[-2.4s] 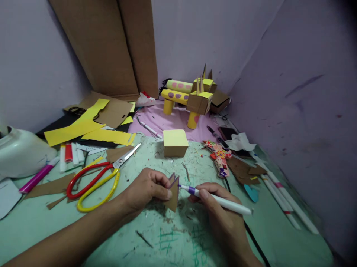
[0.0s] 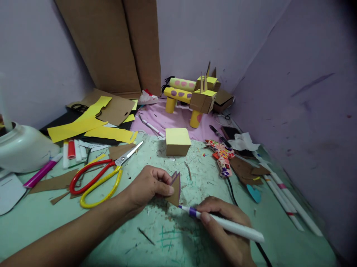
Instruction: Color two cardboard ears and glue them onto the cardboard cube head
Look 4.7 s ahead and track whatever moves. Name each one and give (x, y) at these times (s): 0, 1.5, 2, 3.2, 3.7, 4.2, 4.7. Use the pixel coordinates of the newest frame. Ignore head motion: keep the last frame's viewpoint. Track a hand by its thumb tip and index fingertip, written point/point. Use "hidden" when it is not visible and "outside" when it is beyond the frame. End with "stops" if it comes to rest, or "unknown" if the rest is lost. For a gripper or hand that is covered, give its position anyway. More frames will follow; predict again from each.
white marker with purple tip: (221, 223) (222, 223) (222, 223) (226, 210) (221, 219) (221, 223) (220, 228)
right hand: (200, 211)/(195, 217) (202, 211)/(197, 218) (201, 213)/(196, 218) (215, 201)/(202, 202) (201, 206)/(197, 212) (201, 211)/(197, 218) (199, 215)/(196, 223)

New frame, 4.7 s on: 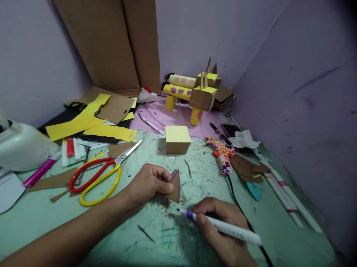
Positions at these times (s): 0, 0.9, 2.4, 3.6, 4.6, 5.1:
triangular cardboard ear: (175, 188) (175, 190) (175, 196) stops
white marker with purple tip: (220, 225) (219, 216) (221, 211) (221, 206) (222, 213) (221, 214)
left hand: (176, 190)/(170, 188) (176, 192)/(170, 189) (175, 197)/(171, 193) stops
right hand: (199, 212)/(195, 220) (199, 204)/(196, 213) (202, 199)/(197, 205) (203, 194)/(197, 194) (202, 199)/(199, 207) (201, 200)/(197, 210)

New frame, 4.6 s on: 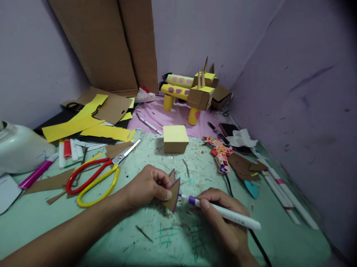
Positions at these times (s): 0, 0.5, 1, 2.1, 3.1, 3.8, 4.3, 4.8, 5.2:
triangular cardboard ear: (174, 197) (174, 196) (173, 195) (173, 194) (172, 189) (172, 188) (173, 187) (157, 178) (159, 173)
white marker with purple tip: (220, 211) (218, 212) (218, 207) (218, 212) (216, 208) (212, 218) (217, 219) (232, 172) (213, 172)
left hand: (173, 198)/(170, 194) (173, 196)/(170, 194) (173, 196)/(169, 193) (173, 194)/(169, 190) (174, 189)/(168, 187) (173, 190)/(167, 187) (173, 188)/(167, 185) (158, 178)/(156, 179) (158, 174)/(155, 173)
right hand: (200, 198)/(197, 207) (198, 200)/(195, 209) (198, 194)/(195, 199) (197, 198)/(194, 208) (196, 199)/(196, 199) (194, 212)/(192, 217) (198, 206)/(195, 210) (212, 166)/(215, 150) (202, 170)/(205, 154)

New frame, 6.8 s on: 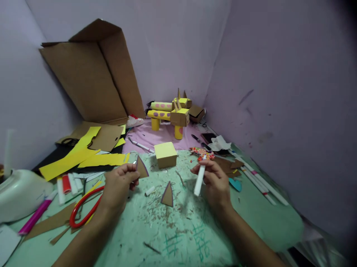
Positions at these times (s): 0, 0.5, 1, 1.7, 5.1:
triangular cardboard ear: (142, 169) (141, 173) (140, 178) stops
white marker with purple tip: (200, 179) (196, 178) (184, 183) (189, 190) (256, 193)
white marker with yellow tip and red band: (259, 186) (259, 186) (259, 186) (259, 186) (227, 208)
small white marker cap: (150, 191) (155, 181) (170, 186) hidden hidden
left hand: (144, 173)/(139, 170) (160, 183)/(160, 178) (170, 190)/(174, 195) (153, 189)/(147, 190) (155, 189)/(160, 175)
right hand: (202, 171)/(199, 165) (191, 181)/(194, 165) (175, 197)/(180, 181) (183, 190)/(184, 178) (257, 229)/(251, 230)

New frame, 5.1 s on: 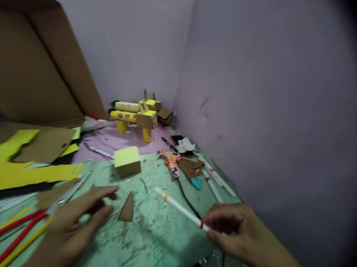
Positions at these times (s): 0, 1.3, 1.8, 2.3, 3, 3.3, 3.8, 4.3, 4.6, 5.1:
triangular cardboard ear: hidden (80, 199) (80, 199) (86, 199) (113, 210) (113, 207) (117, 209) stops
white marker with yellow tip and red band: (186, 213) (166, 206) (173, 185) (144, 192) (144, 194) (165, 202) (158, 209) (153, 210) (151, 211) (148, 216)
small white marker cap: (160, 192) hidden (153, 213) hidden hidden hidden hidden hidden hidden hidden
left hand: (109, 207)/(115, 190) (117, 200)/(121, 209) (76, 188)/(75, 194) (98, 197)/(95, 203) (126, 214)/(124, 212) (130, 210)/(126, 204) (131, 214)/(128, 208) (130, 215)/(132, 206) stops
right hand: (209, 230)/(204, 232) (158, 197)/(159, 210) (167, 176)/(161, 170) (135, 193)/(139, 180) (134, 190)/(137, 186) (157, 196)/(153, 196) (151, 202)/(146, 202) (149, 204)/(140, 201) (148, 206)/(139, 201) (146, 210)/(136, 209)

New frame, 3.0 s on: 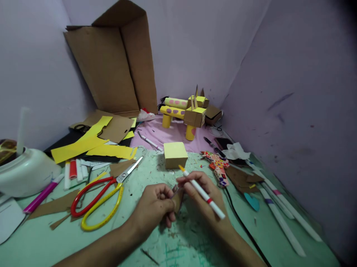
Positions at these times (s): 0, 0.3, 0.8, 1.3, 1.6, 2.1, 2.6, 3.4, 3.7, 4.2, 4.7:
white marker with yellow tip and red band: (202, 193) (230, 211) (218, 215) (214, 214) (212, 214) (211, 218) (211, 216) (213, 214) (213, 214) (217, 219) (217, 220)
left hand: (176, 204)/(173, 201) (178, 201)/(174, 194) (179, 205)/(175, 199) stops
right hand: (187, 184)/(188, 181) (210, 199)/(203, 197) (201, 202)/(194, 200) (199, 203)/(191, 197) (197, 204)/(189, 196) (196, 208)/(187, 204) (197, 207)/(188, 201) (198, 205)/(189, 200) (198, 205)/(190, 199) (200, 207)/(192, 208) (200, 208)/(192, 210)

